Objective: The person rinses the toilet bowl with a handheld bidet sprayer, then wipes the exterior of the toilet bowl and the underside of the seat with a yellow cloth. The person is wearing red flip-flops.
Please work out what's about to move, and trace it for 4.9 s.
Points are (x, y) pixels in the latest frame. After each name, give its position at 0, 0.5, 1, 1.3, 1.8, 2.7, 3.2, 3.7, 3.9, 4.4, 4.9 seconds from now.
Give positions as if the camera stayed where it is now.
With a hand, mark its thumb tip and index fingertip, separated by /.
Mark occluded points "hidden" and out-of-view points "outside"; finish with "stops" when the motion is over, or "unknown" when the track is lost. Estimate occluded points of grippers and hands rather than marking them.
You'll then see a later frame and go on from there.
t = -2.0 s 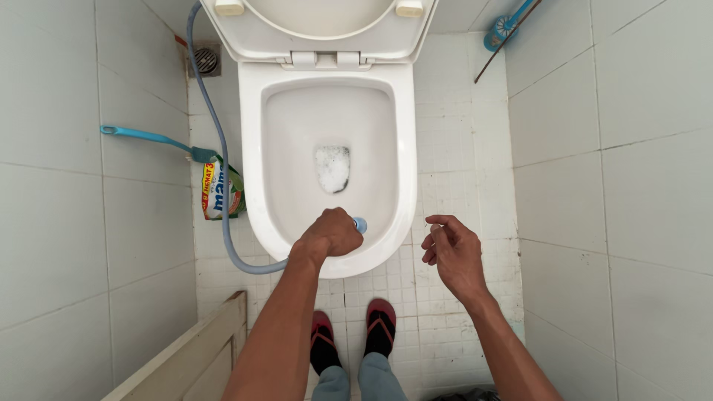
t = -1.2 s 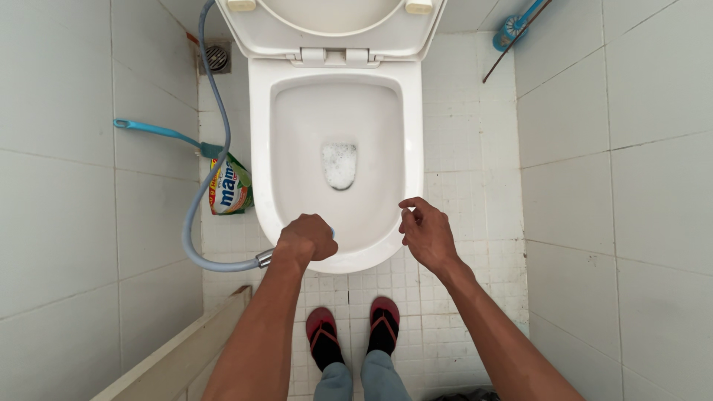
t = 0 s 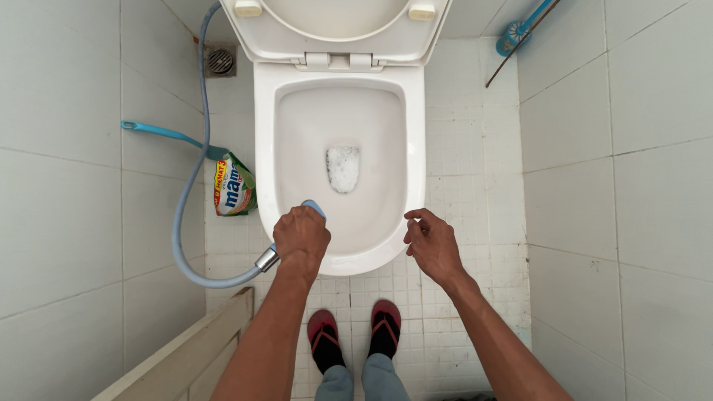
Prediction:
blue handheld bidet sprayer: (311, 209) (326, 183) (355, 200) (339, 195) (322, 183) (320, 185) (327, 224) (362, 215) (366, 201) (364, 160) (343, 144)
left hand: (307, 225)/(307, 229) (319, 200)/(322, 208) (351, 220)/(346, 223) (339, 214)/(336, 220) (318, 202)/(317, 208) (316, 204)/(316, 213) (314, 240)/(311, 245) (353, 228)/(351, 239) (357, 219)/(358, 227) (367, 176)/(363, 189) (354, 159)/(350, 176)

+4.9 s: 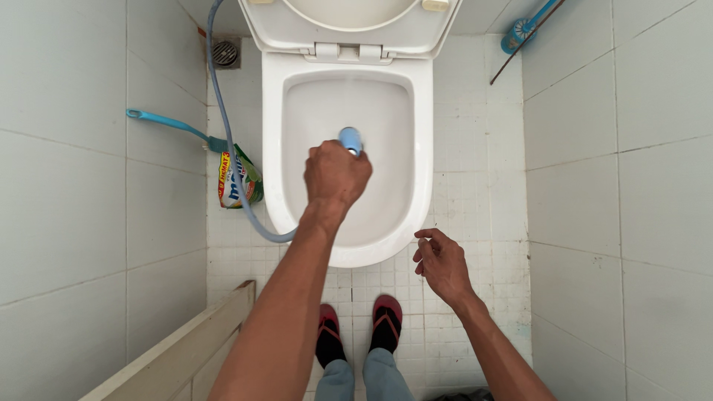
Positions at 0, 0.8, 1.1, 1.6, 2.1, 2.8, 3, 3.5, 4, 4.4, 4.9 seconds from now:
blue handheld bidet sprayer: (350, 141) (367, 156) (367, 177) (328, 185) (286, 110) outside outside outside outside outside outside
left hand: (360, 157)/(356, 174) (375, 174)/(365, 184) (368, 198)/(360, 209) (321, 206)/(313, 215) (281, 138)/(279, 152) (190, 38)/(206, 34) outside outside outside outside outside
right hand: (424, 241)/(414, 240) (424, 241)/(414, 240) (424, 242)/(415, 241) (426, 236)/(415, 234) (418, 185)/(408, 182) (370, 70)/(363, 81) (342, 22)/(337, 36) outside outside outside outside

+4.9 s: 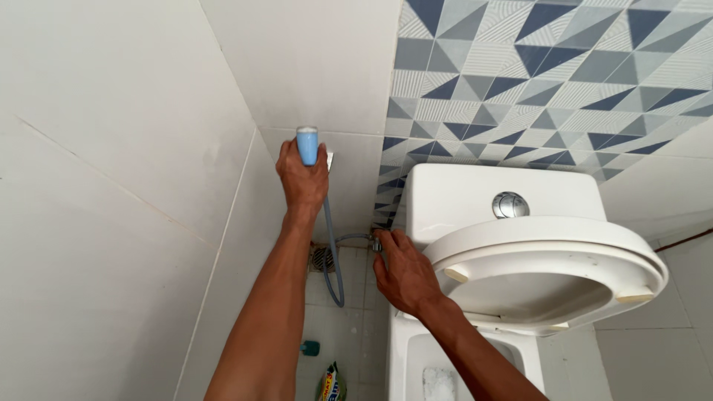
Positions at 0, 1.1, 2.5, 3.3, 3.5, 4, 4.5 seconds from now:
left hand: (323, 146)/(316, 148) (332, 182)/(296, 153) outside outside outside outside outside
right hand: (379, 258)/(378, 234) (379, 262)/(376, 238) outside outside outside outside outside

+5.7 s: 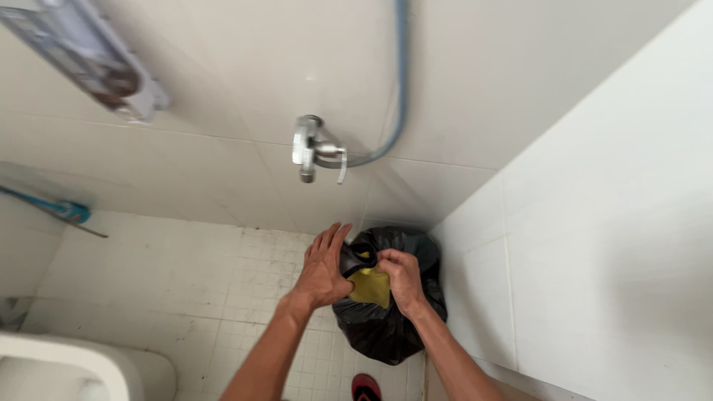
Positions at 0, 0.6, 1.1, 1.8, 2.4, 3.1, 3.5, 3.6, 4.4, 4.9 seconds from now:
yellow cloth with black trim: (367, 277) (141, 238) outside outside outside (37, 233) (109, 227) (113, 227) (116, 212) (91, 186)
left hand: (345, 283)/(347, 226) (49, 217)/(72, 231) outside outside outside outside (50, 267)/(57, 263) (64, 262)/(64, 257) (59, 328)/(12, 337) (63, 331)/outside
right hand: (380, 263)/(375, 268) (98, 223)/(94, 234) outside outside outside outside (34, 222)/(34, 207) (53, 223)/(45, 197) (77, 249)/(63, 218) (63, 223)/(32, 197)

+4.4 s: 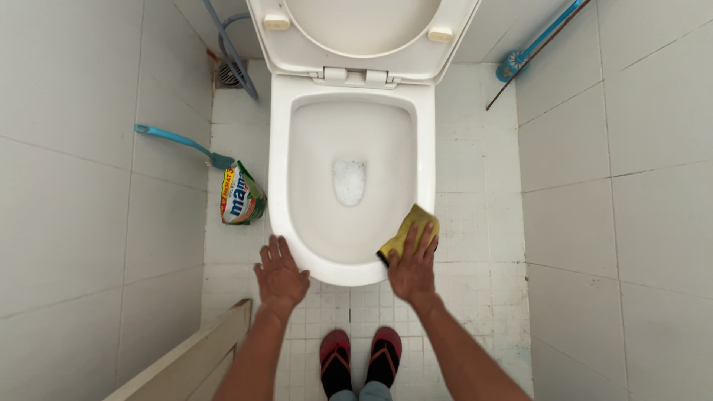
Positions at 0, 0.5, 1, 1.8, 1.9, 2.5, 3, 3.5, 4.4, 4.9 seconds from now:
yellow cloth with black trim: (410, 233) (421, 201) (404, 250) (421, 136) (420, 119) (422, 106) (424, 163) (425, 114) (424, 114) (425, 145)
left hand: (305, 274)/(278, 239) (299, 274)/(277, 222) stops
right hand: (391, 248)/(416, 223) (407, 222)/(422, 189) (387, 264)/(410, 240) (412, 156)/(426, 122) (410, 142)/(416, 107) (409, 120)/(413, 91) (409, 180)/(413, 151) (409, 130)/(416, 96) (411, 127)/(422, 92) (415, 158)/(431, 130)

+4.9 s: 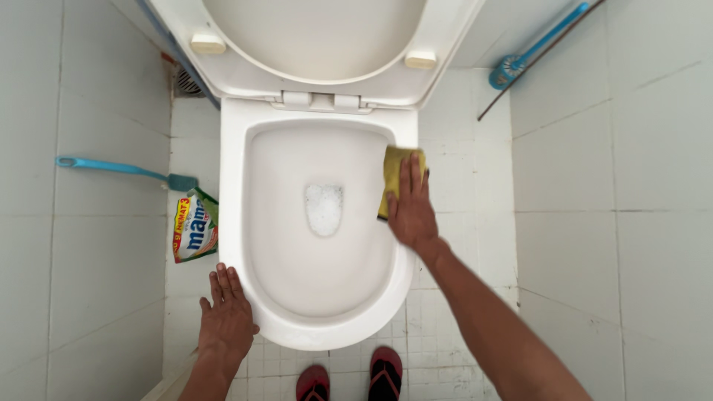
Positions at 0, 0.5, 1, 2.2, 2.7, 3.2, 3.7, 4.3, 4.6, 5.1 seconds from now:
yellow cloth with black trim: (401, 179) (388, 293) (402, 201) (396, 257) (397, 254) (396, 153) (397, 240) (392, 277) (397, 183) (400, 133)
left hand: (254, 327)/(228, 272) (254, 325)/(228, 268) (255, 327)/(229, 271) (247, 319)/(226, 267) (241, 306)/(228, 264) (237, 317)/(226, 268) (242, 317)/(227, 267) (240, 308)/(230, 263) (245, 317)/(227, 266) (245, 316)/(230, 265)
right hand: (390, 194)/(408, 162) (372, 302)/(397, 271) (389, 212)/(405, 179) (380, 268)/(394, 235) (380, 267)/(399, 229) (383, 167)/(399, 131) (382, 255)/(397, 218) (379, 285)/(401, 250) (385, 195)/(405, 162) (383, 141)/(401, 102)

